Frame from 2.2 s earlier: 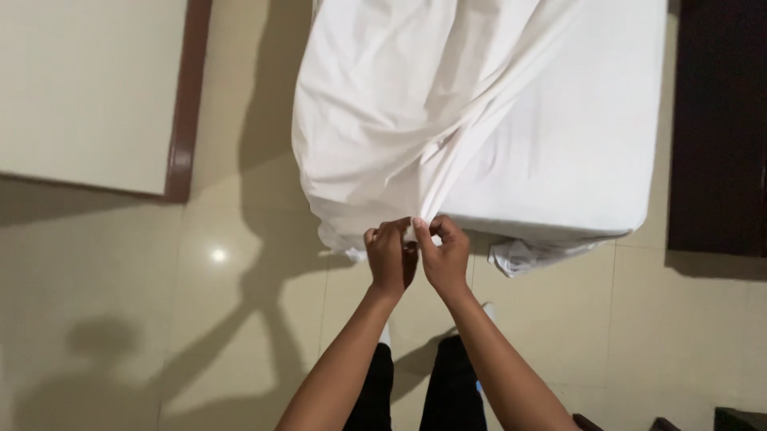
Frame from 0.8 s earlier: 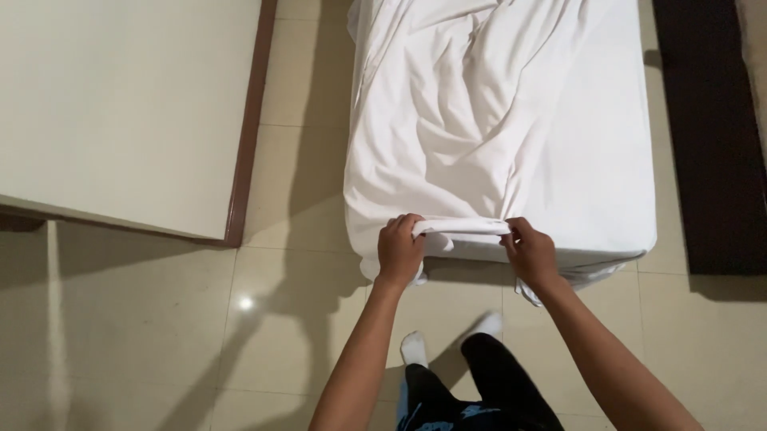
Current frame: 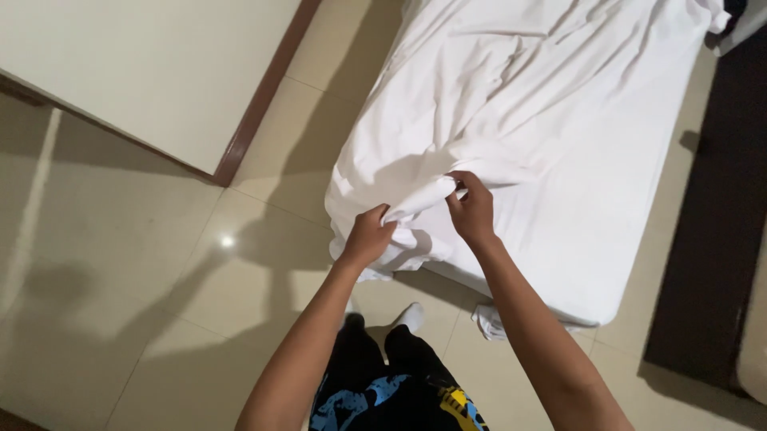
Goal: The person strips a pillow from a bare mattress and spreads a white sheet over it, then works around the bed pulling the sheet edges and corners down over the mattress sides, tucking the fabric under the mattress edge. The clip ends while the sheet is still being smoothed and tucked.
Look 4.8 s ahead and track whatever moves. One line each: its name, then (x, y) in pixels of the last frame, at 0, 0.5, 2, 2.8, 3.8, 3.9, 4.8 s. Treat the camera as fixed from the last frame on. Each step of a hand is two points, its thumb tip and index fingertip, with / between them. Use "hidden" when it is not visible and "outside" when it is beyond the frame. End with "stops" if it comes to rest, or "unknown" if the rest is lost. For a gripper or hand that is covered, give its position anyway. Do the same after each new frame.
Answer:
white flat bed sheet: (497, 84) (464, 87) (588, 102) (612, 135) (621, 133) (617, 124) (590, 148)
left hand: (395, 222)/(396, 213) (353, 189)/(358, 190) (442, 285)/(450, 247) (528, 328)/(525, 324) (503, 318)/(498, 310) (491, 315)/(489, 308) (425, 273)/(431, 263)
right hand: (447, 186)/(449, 173) (415, 243)/(414, 217) (457, 268)/(456, 271) (584, 330)/(572, 328) (494, 332)/(530, 314) (476, 316)/(511, 299) (642, 347)/(651, 356)

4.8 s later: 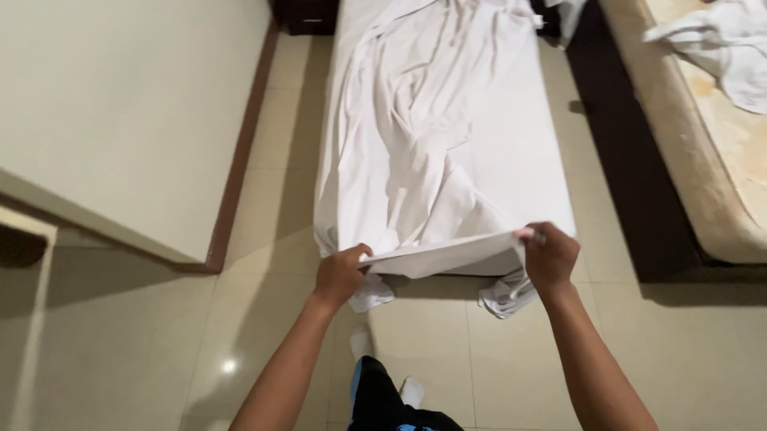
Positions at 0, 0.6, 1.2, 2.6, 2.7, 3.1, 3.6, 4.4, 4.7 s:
white flat bed sheet: (413, 120) (420, 129) (413, 145) (413, 145) (416, 142) (408, 163) (395, 146) (412, 122) (423, 121)
left hand: (366, 263)/(366, 252) (321, 248)/(320, 238) (468, 294)/(465, 262) (366, 282)/(363, 305) (368, 281)/(365, 300) (456, 274)/(443, 285) (511, 240)/(489, 254) (482, 234)/(488, 235) (490, 230)/(481, 212)
right hand: (524, 224)/(534, 227) (583, 235)/(576, 232) (481, 286)/(478, 280) (444, 244)/(436, 235) (469, 232)/(463, 224) (568, 217)/(568, 215) (501, 260)/(492, 253) (506, 236)/(502, 216) (502, 220)/(503, 219)

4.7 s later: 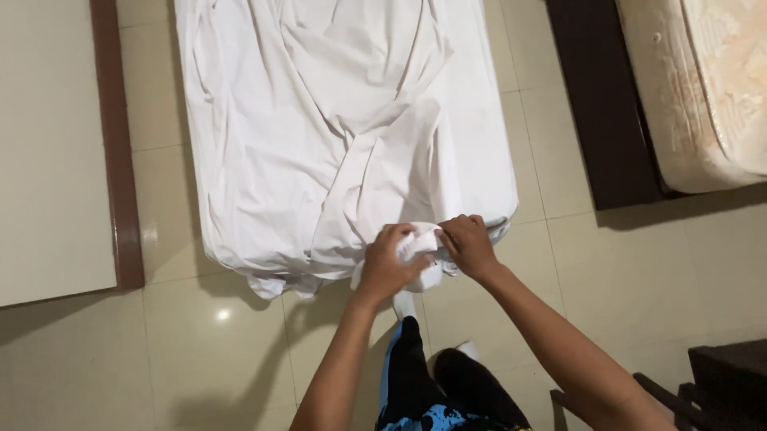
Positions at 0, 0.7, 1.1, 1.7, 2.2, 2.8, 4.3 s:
white flat bed sheet: (330, 120) (341, 156) (331, 201) (304, 235) (339, 196) (278, 209) (299, 85)
left hand: (423, 259)/(411, 234) (452, 304)/(444, 302) (460, 342)/(442, 321) (466, 331)/(458, 324) (434, 345)/(433, 337) (488, 321)/(485, 294) (190, 247)/(162, 227)
right hand: (439, 233)/(440, 229) (454, 239)/(434, 231) (502, 229)/(493, 224) (473, 318)/(471, 294) (486, 273)/(477, 274) (540, 275)/(534, 268) (184, 237)/(164, 226)

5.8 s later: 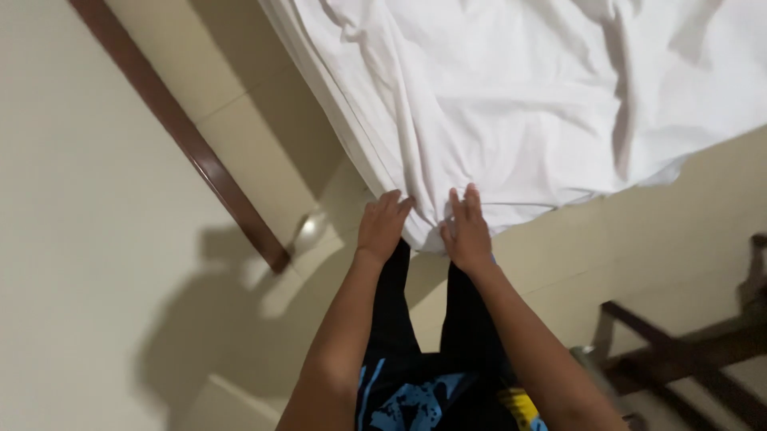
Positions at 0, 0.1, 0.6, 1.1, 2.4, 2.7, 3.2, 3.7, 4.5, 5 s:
white flat bed sheet: (527, 84) (527, 84) (522, 161) (569, 274) (527, 362) (531, 382) outside stops
left hand: (397, 215)/(408, 199) (407, 217)/(415, 206) (422, 263)/(428, 258) (389, 315)/(395, 315) (313, 350)/(319, 347) (314, 342)/(327, 341) outside outside (454, 335)/(471, 306) (508, 132)/(528, 85)
right hand: (443, 222)/(456, 187) (447, 234)/(461, 199) (429, 300)/(456, 274) (402, 333)/(407, 335) (332, 412)/(324, 416) (316, 416)/(320, 416) outside outside (455, 327)/(474, 302) (509, 149)/(523, 106)

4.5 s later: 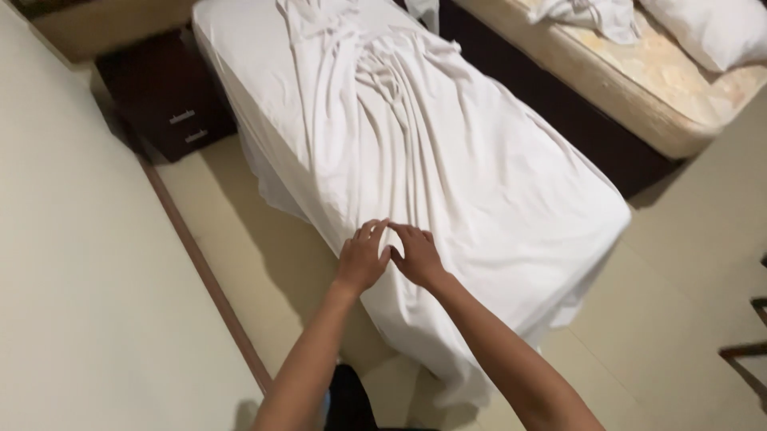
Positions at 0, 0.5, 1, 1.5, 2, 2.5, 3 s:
left hand: (391, 248)/(387, 219) (353, 128)/(348, 103) (353, 80)/(352, 55) (344, 43)/(340, 20) outside outside outside
right hand: (392, 249)/(392, 223) (361, 138)/(354, 115) (359, 79)/(357, 58) (347, 49)/(345, 29) outside outside outside

